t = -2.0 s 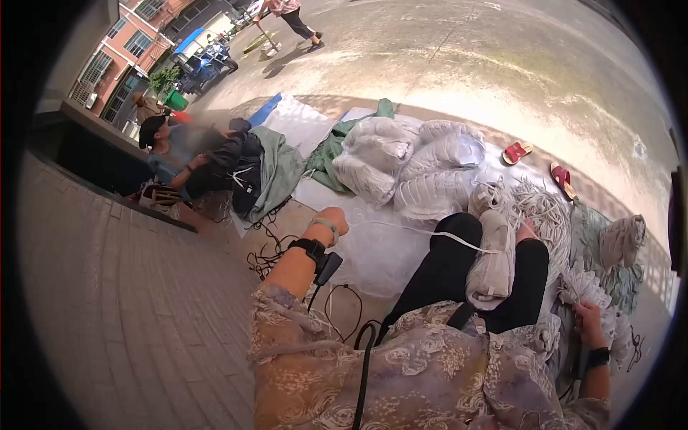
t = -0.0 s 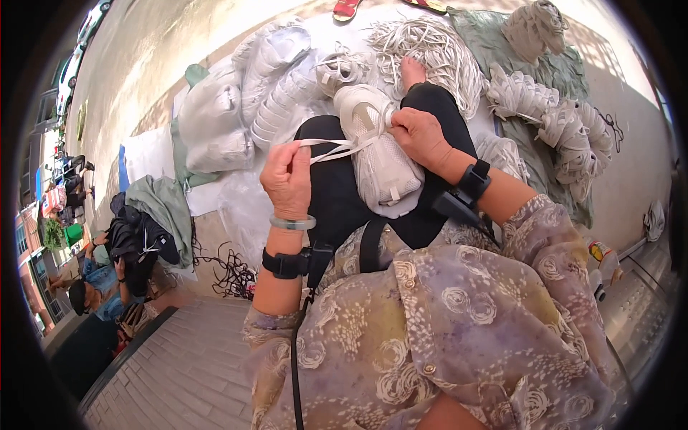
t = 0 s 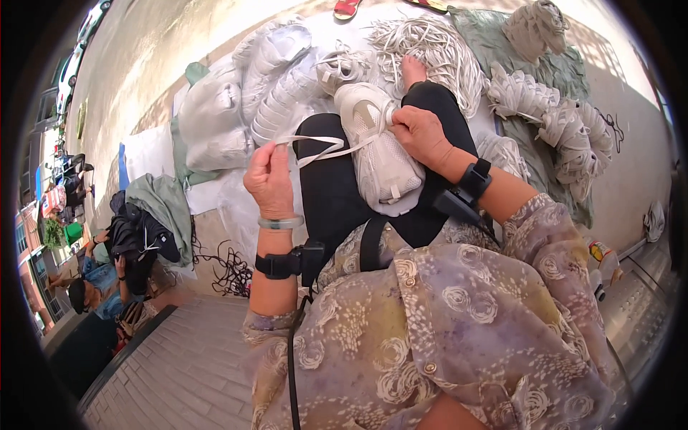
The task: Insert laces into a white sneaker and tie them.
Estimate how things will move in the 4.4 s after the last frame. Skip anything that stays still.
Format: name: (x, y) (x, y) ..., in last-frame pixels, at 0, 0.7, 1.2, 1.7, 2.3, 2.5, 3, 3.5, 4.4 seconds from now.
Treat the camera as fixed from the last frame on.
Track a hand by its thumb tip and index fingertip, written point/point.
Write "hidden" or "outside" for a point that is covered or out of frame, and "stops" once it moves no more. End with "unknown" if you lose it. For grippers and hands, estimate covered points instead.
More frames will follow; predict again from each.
white flat shoelace: (357, 145) (356, 146) (344, 138) (346, 132) (349, 136) (350, 137) (351, 132) (353, 134) (363, 132)
left hand: (286, 152)/(287, 148) (355, 155)/(358, 159) (353, 137)/(357, 144) (362, 135)/(358, 140) (372, 150)/(363, 145) (378, 161)/(368, 149) (366, 154)/(360, 148) (368, 155)/(364, 142) (374, 150)/(373, 140)
right hand: (394, 126)/(394, 124) (393, 143)/(387, 141) (385, 161)/(382, 149) (387, 154)/(377, 140) (391, 154)/(378, 138) (394, 156)/(380, 140) (390, 156)/(377, 142) (385, 154)/(377, 143) (382, 152)/(385, 143)

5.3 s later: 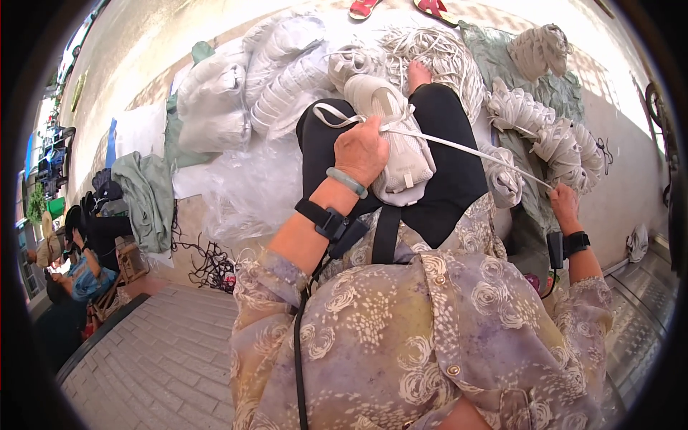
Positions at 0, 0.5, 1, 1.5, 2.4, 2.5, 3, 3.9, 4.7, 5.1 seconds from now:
white flat shoelace: (403, 131) (400, 129) (396, 136) (386, 130) (422, 111) (420, 113) (414, 129) (379, 129) (386, 106) (395, 137)
left hand: (377, 137)/(379, 122) (372, 127)/(365, 127) (375, 123)/(363, 126) (371, 125)/(360, 113) (426, 129)/(387, 76) (422, 130)/(387, 78) (407, 132)/(381, 78) (382, 138)/(377, 85) (394, 128)/(392, 125) (310, 179)/(303, 188)
right hand: (554, 193)/(557, 196) (450, 149)/(449, 138) (470, 195)/(474, 191) (492, 186)/(494, 174) (437, 133)/(425, 104) (435, 131)/(426, 103) (428, 134)/(423, 118) (397, 142)/(394, 136) (388, 123)/(386, 117) (416, 145)/(418, 127)

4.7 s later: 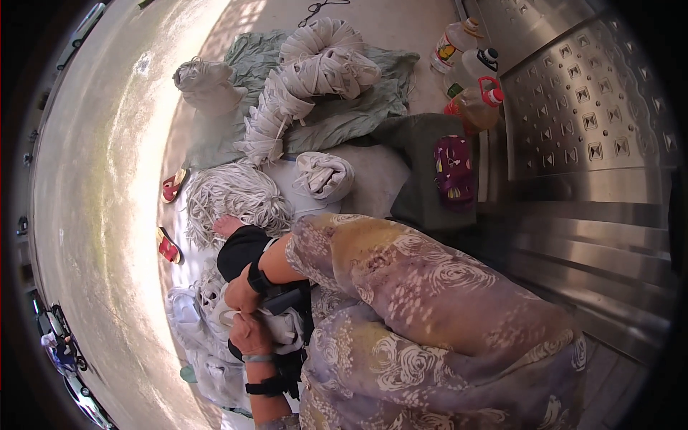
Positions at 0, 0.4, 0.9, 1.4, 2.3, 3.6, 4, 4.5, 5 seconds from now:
white flat shoelace: (234, 314) (255, 321) (236, 365) (239, 377) (227, 378) (239, 365) (236, 374) (260, 323) (257, 326)
left hand: (251, 313)/(248, 316) (277, 384)/(282, 390) (245, 415)/(253, 411) (233, 398)/(243, 395) (222, 407)/(233, 405) (236, 387)/(238, 379) (229, 393)/(233, 386) (295, 426)/(300, 424) outside
right hand: (249, 312)/(246, 307) (264, 303)/(250, 296) (276, 316)/(270, 309) (276, 306)/(272, 305) (277, 312)/(272, 311) (277, 314)/(271, 312) (278, 309)/(271, 311) (277, 312)/(270, 310) (241, 306)/(242, 302)

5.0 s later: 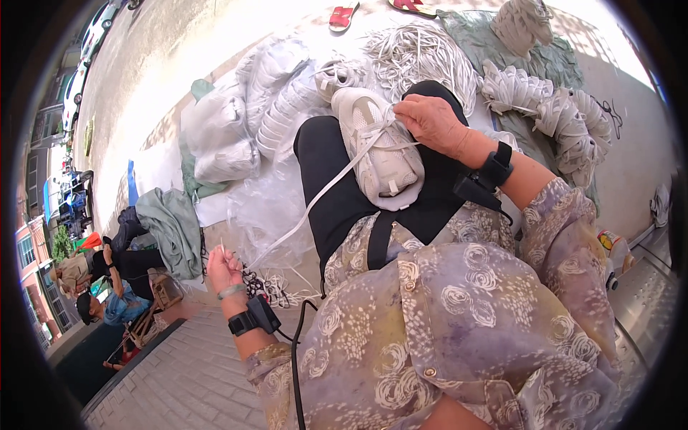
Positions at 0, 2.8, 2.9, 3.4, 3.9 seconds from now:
white flat shoelace: (368, 144) (356, 149) (351, 147) (370, 121) (364, 136)
left hand: (218, 248)/(219, 251) (263, 130)/(271, 133) (281, 115)/(290, 117) (357, 105)/(366, 111) (362, 112)/(367, 115)

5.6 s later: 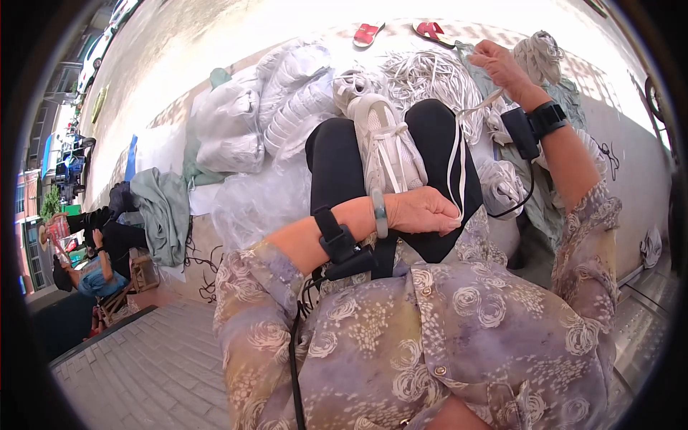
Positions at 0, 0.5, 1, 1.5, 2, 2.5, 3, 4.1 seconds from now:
white sneaker: (387, 150) (388, 147) (385, 144) (388, 149) (387, 141) (387, 138) (386, 138) (401, 138)
white flat shoelace: (396, 161) (394, 154) (390, 152) (394, 158) (411, 158) (403, 153) (403, 149) (417, 151)
left hand: (462, 225)/(443, 232) (445, 203)/(429, 215) (437, 204)/(423, 211) (480, 233)/(453, 231) (482, 232)/(473, 227) (487, 219)/(476, 215) (485, 211)/(476, 206) (487, 218)/(477, 212)
right hand: (494, 64)/(501, 67) (378, 121)/(387, 102) (375, 117)/(391, 101) (378, 118)/(391, 108) (399, 133)/(399, 129) (388, 124)/(387, 117) (395, 131)/(396, 123) (405, 125)/(408, 118)

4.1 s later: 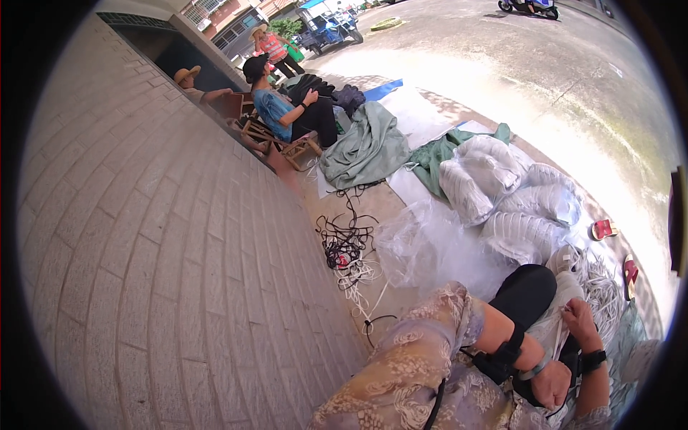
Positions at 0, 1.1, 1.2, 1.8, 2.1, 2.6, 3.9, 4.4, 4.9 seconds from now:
white sneaker: (556, 317) (541, 316) (540, 316) (551, 316) stops
white flat shoelace: (559, 335) (556, 333) (555, 333) (568, 340) (570, 320) (556, 317) (552, 310) (555, 301) (557, 316)
left hand: (548, 408)/(546, 400) (545, 426)/(543, 411) (545, 425)/(543, 410) outside (521, 333)/(516, 334) (480, 271)/(482, 263) (392, 211)/(394, 210) (346, 113)/(349, 112) (457, 252)/(446, 258)
right hand: (566, 313)/(571, 311) (559, 296)/(566, 298) (559, 295)/(566, 298) (545, 335)/(547, 329) (580, 381)/(580, 383) (577, 373)/(583, 361) (623, 385)/(625, 381) (628, 384)/(626, 384) (605, 403)/(599, 408)

